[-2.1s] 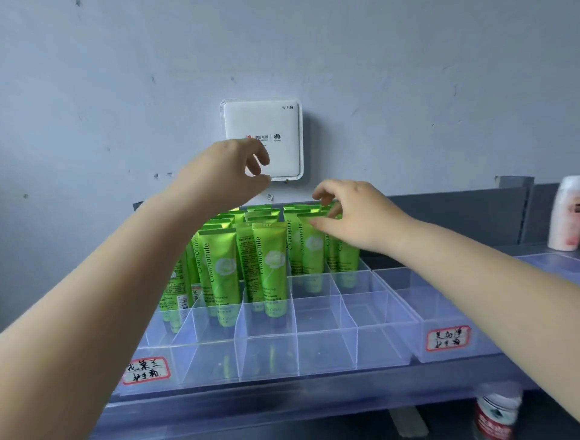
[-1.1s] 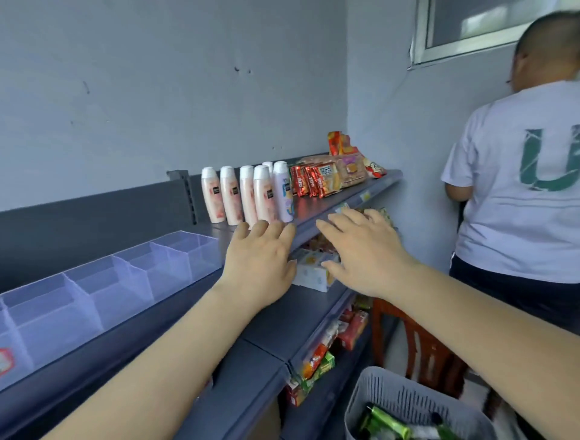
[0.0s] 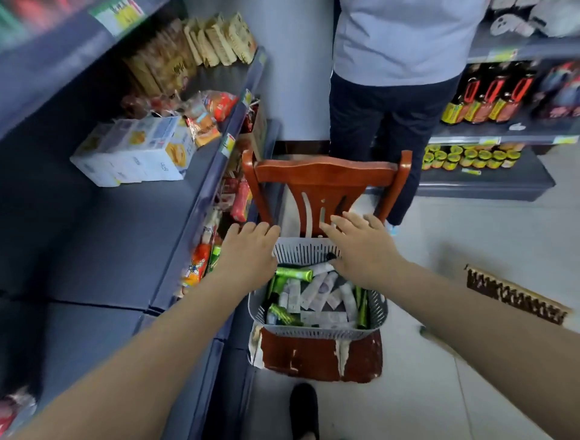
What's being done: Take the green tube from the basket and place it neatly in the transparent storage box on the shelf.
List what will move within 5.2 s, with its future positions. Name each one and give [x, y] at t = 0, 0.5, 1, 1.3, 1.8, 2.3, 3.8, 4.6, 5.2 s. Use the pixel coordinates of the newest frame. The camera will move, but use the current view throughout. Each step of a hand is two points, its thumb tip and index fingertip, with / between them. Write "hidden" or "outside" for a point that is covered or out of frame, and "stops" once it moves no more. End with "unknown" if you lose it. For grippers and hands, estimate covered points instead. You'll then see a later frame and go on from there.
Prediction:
green tube with black cap: [285, 316] [285, 316] [285, 316] [295, 315] [288, 288] [284, 278] hidden hidden hidden
green tube with black cap: hidden [297, 327] [297, 327] [297, 327] [293, 321] [286, 329] [62, 137] hidden hidden
left hand: [277, 249]/[278, 219] [285, 285]/[291, 270] [292, 312]/[301, 306] [289, 311]/[295, 312] [294, 291]/[290, 280] [290, 278]/[287, 272] unknown
right hand: [325, 254]/[318, 215] [306, 293]/[304, 269] [307, 319]/[301, 303] [310, 323]/[309, 311] [310, 325]/[302, 314] [296, 329]/[288, 317] outside unknown

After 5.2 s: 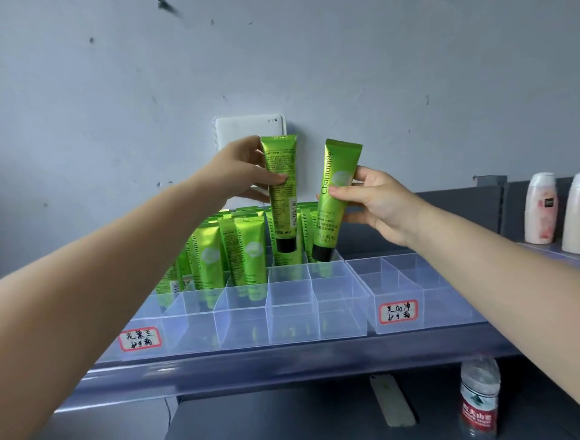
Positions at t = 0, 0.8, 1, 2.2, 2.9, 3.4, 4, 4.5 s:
green tube with black cap: [283, 192] [284, 230] [280, 236] [271, 181] [278, 143] [276, 144] [274, 186] [275, 243]
green tube with black cap: [333, 200] [307, 226] [304, 231] [285, 257] [289, 257] [289, 257] [298, 256] [296, 257]
left hand: [285, 183]/[280, 162] [289, 208]/[278, 205] [286, 214]/[276, 212] [272, 161]/[270, 155] [259, 95]/[271, 106] [269, 119]/[266, 113] [269, 164]/[266, 152] [281, 218]/[278, 205]
right hand: [325, 190]/[323, 178] [302, 217]/[301, 203] [298, 223]/[299, 209] [285, 210]/[293, 211] [283, 188]/[296, 178] [286, 185]/[302, 175] [303, 225]/[304, 221] [299, 223]/[301, 220]

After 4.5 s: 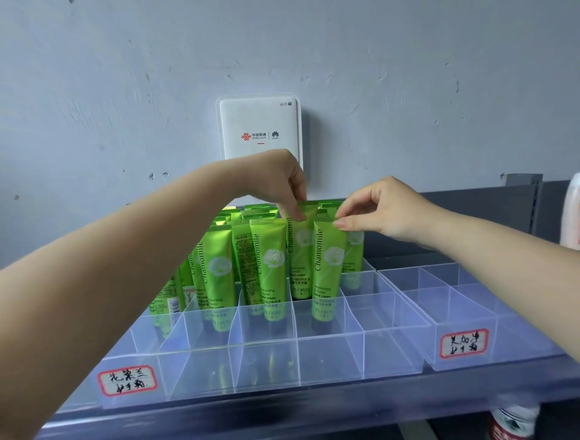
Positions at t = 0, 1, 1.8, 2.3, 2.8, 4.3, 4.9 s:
green tube with black cap: [302, 251] [297, 262] stops
left hand: [305, 220]/[303, 204] [382, 174]/[383, 148] outside unknown
right hand: [330, 226]/[334, 223] [407, 209]/[400, 190] outside unknown

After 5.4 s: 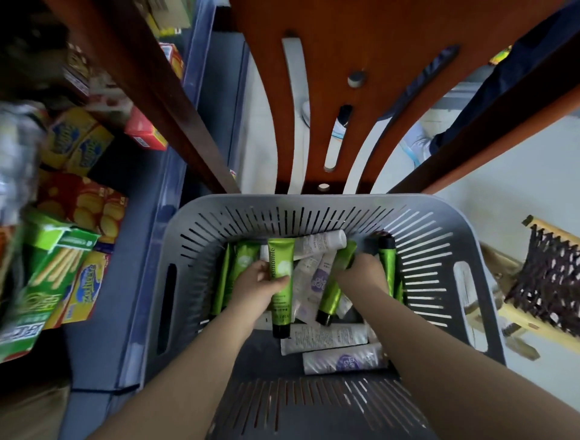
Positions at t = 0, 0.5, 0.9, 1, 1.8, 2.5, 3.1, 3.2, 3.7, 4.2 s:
green tube with black cap: [281, 286] [213, 414] hidden hidden hidden hidden hidden hidden hidden hidden
green tube with black cap: [335, 283] [297, 350] hidden hidden hidden hidden hidden hidden hidden hidden
left hand: [289, 277]/[281, 265] [221, 405]/[202, 400] unknown
right hand: [342, 264]/[344, 277] [293, 346]/[296, 334] unknown

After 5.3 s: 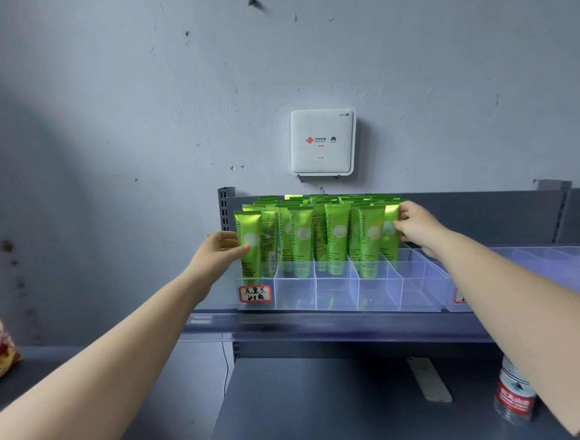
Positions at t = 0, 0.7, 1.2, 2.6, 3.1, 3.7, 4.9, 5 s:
left hand: [251, 246]/[239, 238] [380, 235]/[376, 200] outside outside outside outside outside outside
right hand: [396, 223]/[387, 213] [517, 224]/[508, 198] outside outside outside outside outside outside

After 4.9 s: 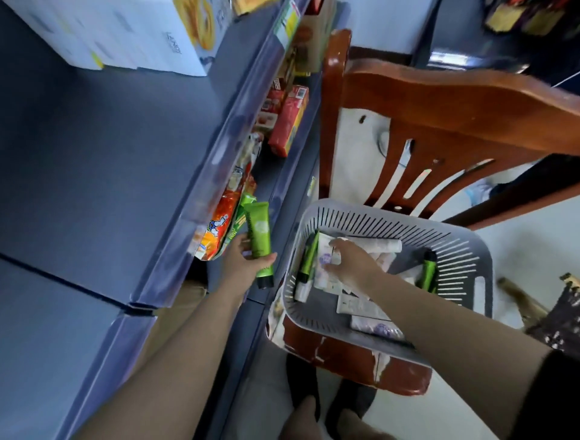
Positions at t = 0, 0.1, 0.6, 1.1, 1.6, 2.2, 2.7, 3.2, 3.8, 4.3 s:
green tube with black cap: [260, 243] [260, 246] [266, 263] [266, 258] [255, 266] outside hidden hidden hidden hidden
green tube with black cap: [308, 259] [308, 259] [310, 261] [316, 259] [355, 257] hidden hidden hidden hidden hidden
left hand: [278, 256]/[256, 234] [273, 257]/[255, 237] [275, 270]/[261, 253] [278, 265]/[261, 247] [287, 303]/[260, 280] unknown
right hand: [323, 263]/[329, 240] [317, 261]/[324, 242] [313, 250]/[318, 250] [320, 249]/[321, 256] [360, 261]/[359, 262] unknown

